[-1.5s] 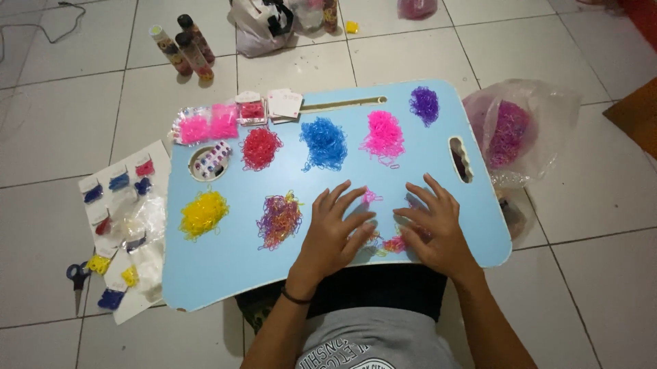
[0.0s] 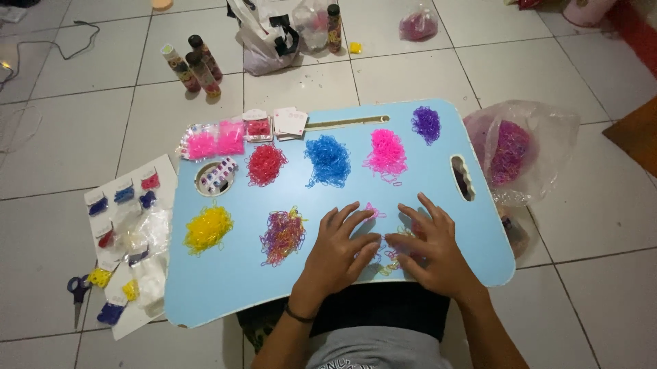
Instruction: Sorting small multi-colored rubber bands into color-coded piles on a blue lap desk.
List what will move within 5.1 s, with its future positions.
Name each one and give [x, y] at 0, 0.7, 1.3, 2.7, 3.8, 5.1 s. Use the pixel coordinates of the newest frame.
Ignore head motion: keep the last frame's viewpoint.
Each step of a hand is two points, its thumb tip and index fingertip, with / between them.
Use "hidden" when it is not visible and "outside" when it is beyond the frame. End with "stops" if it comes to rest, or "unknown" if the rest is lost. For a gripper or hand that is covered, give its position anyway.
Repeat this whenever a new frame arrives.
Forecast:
right hand: [396, 255]/[385, 242] [410, 242]/[399, 244] [405, 243]/[391, 240] [401, 241]/[390, 232] [421, 225]/[411, 225] [409, 239]/[395, 242]

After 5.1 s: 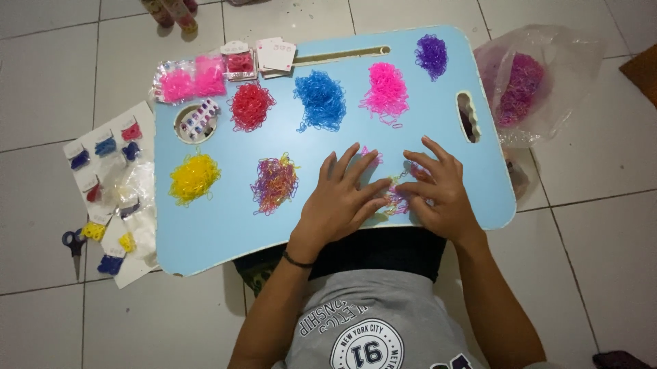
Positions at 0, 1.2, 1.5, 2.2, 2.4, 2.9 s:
left hand: [386, 203]/[390, 183] [386, 205]/[386, 188] [383, 196]/[381, 179] [381, 194]/[380, 171] [384, 198]/[386, 173] [385, 199]/[390, 172]
right hand: [411, 188]/[397, 192] [412, 188]/[395, 186] [408, 192]/[388, 190] [415, 187]/[392, 175] [420, 184]/[397, 174] [403, 186]/[394, 167]

